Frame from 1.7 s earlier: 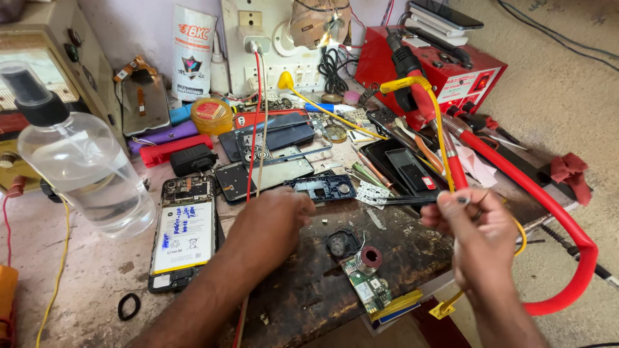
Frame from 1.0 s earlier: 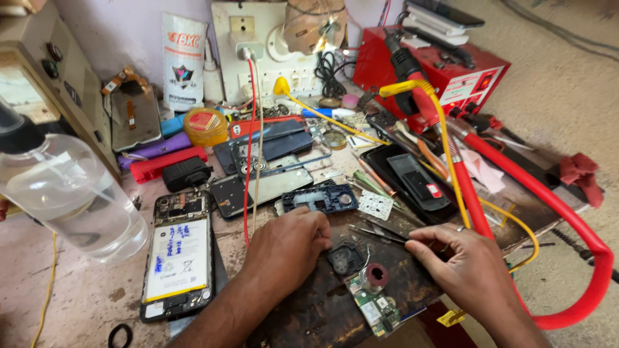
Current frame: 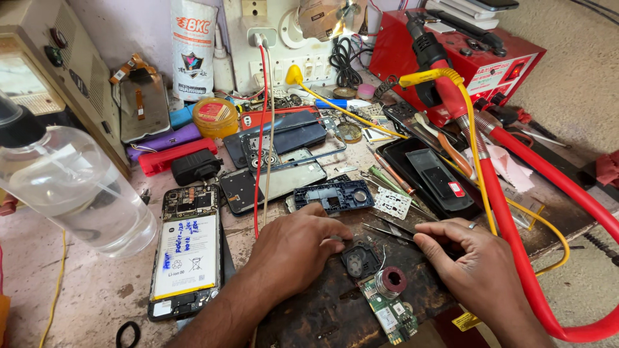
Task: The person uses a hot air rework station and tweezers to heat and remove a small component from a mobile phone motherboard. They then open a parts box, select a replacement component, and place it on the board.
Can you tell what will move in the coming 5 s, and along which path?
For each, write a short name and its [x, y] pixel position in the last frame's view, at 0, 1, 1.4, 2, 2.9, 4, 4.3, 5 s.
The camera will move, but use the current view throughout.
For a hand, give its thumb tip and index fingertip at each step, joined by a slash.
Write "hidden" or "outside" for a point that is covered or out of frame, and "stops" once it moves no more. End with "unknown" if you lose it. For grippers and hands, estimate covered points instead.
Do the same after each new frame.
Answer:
metal tweezers: [399, 232] [396, 232] [400, 230] [414, 224] [399, 233] [408, 234] [406, 235] [405, 243]
tiny silver phone component: hidden hidden [362, 222] [361, 224] [369, 231] [383, 231] [379, 231] [382, 240]
left hand: [341, 249]/[347, 238] [343, 223]/[347, 221] [354, 225]/[358, 221] [353, 226]/[358, 221] [361, 232]/[363, 226] [378, 257]/[369, 209] [380, 246]/[379, 219] [379, 248]/[377, 231]
right hand: [417, 237]/[422, 229] [414, 238]/[418, 229] [416, 241]/[418, 228] [428, 235]/[432, 221] [415, 246]/[419, 227] [426, 245]/[429, 230] [424, 245]/[427, 231] [422, 252]/[427, 235]

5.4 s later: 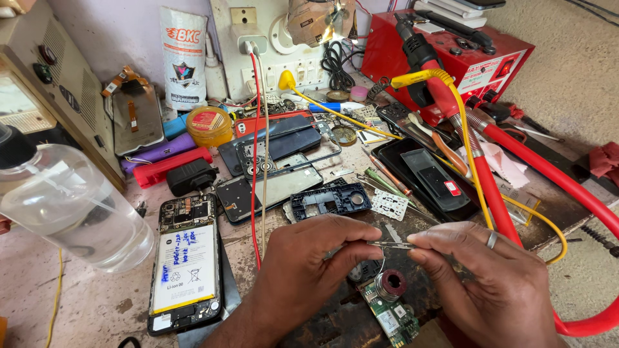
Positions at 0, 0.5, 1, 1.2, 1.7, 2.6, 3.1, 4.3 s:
metal tweezers: [399, 246] [398, 247] [398, 246] [399, 246] [409, 250] [396, 226] [401, 236] [401, 236]
left hand: [374, 253]/[371, 234] [373, 252]/[371, 237] [377, 255]/[375, 236] [376, 255]/[377, 235] [370, 252]/[376, 235] [330, 241]/[333, 234] [321, 243]/[324, 234] unknown
right hand: [416, 253]/[423, 237] [413, 252]/[416, 237] [420, 247]/[419, 237] [419, 248]/[419, 238] [428, 261]/[425, 239] [404, 236]/[400, 216] [391, 289]/[394, 252] unknown

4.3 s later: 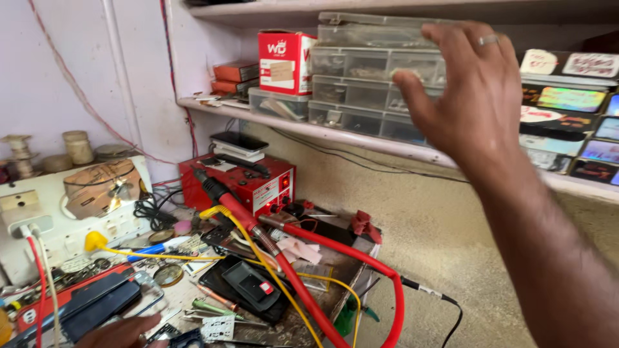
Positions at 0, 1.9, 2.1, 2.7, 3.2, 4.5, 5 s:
translucent plastic parts box: [382, 31] hidden [181, 195] outside outside outside outside
right hand: [399, 83]/[426, 39] [335, 80]/[348, 62] [276, 206]/[265, 177] outside outside outside outside

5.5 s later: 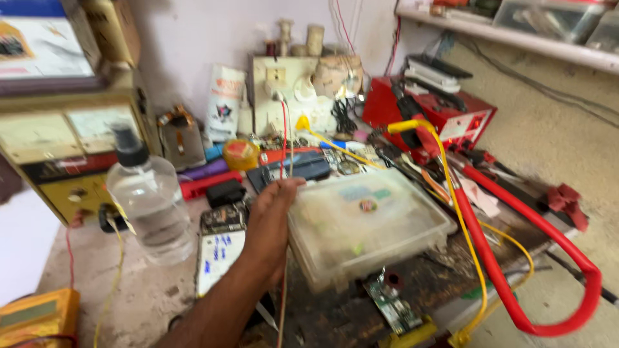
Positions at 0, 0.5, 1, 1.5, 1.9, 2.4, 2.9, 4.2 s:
translucent plastic parts box: [368, 224] [369, 230] [371, 214] [394, 197] [344, 217] [344, 216] [338, 195] [341, 193]
bunch of clear parts bags with green-labelled packet: hidden hidden hidden hidden hidden [336, 215] [336, 215] [341, 203]
left hand: [289, 185]/[302, 188] [283, 189]/[307, 192] [266, 186]/[301, 170] [301, 253]/[292, 237] [292, 265]/[272, 190] [295, 218]/[265, 183] [296, 208]/[278, 177] [304, 275]/[282, 183]
right hand: [428, 294]/[447, 252] [427, 268]/[430, 205] [437, 228]/[435, 194] [444, 218]/[450, 187] [389, 229]/[393, 197] [397, 193]/[403, 167] [376, 139]/[378, 136] [353, 225]/[344, 197]

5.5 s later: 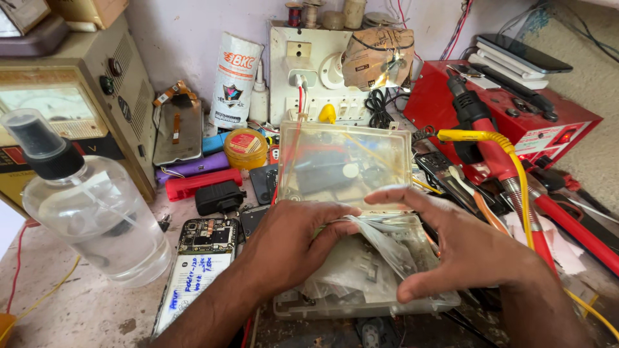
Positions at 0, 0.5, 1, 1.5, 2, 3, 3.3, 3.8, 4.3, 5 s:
bunch of clear parts bags with green-labelled packet: [372, 235] [359, 204] [357, 196] [353, 197] [350, 198] [351, 200] [351, 188] [352, 199] stops
clear zip bag of small parts: [343, 273] [343, 273] [343, 273] [343, 273] [343, 273] [345, 270] [369, 206] [362, 195] stops
left hand: [352, 231]/[355, 215] [345, 215]/[345, 184] [342, 202]/[336, 191] [342, 195]/[333, 186] [339, 188]/[336, 181] [342, 191]/[339, 183] [336, 168]/[343, 176] [345, 208]/[342, 183] [342, 192]/[337, 192] [344, 195]/[345, 189]
right hand: [401, 281]/[375, 205] [403, 198]/[393, 183] [423, 178]/[428, 172] [405, 248]/[401, 236] [416, 242]/[408, 221] [400, 275]/[360, 246] [389, 212]/[386, 205] [395, 191]/[392, 173] [401, 190]/[405, 170] [401, 187]/[403, 180]

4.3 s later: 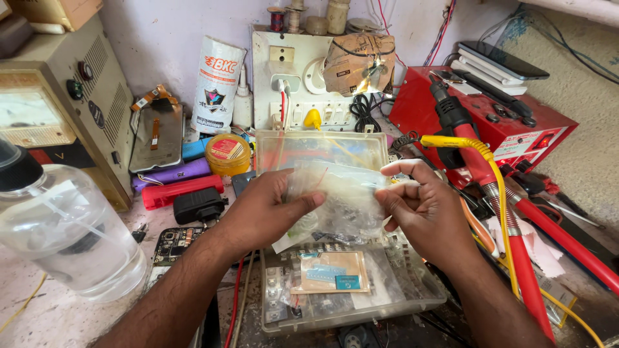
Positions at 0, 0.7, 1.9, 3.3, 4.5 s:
clear zip bag of small parts: [340, 201] [339, 201] [340, 198] [337, 192] [325, 178]
tan packet with teal label: [331, 273] [331, 273] [331, 273] [334, 272] [335, 187]
clear strip of metal connectors: [414, 269] [414, 269] [358, 244] [319, 247] [319, 247]
left hand: [321, 199]/[316, 199] [322, 202]/[324, 196] [323, 208]/[312, 198] [320, 203]/[315, 185] [324, 195]/[320, 173]
right hand: [380, 196]/[384, 176] [380, 192]/[383, 186] [410, 259]/[409, 249] [366, 276]/[357, 250] [357, 281]/[350, 242]

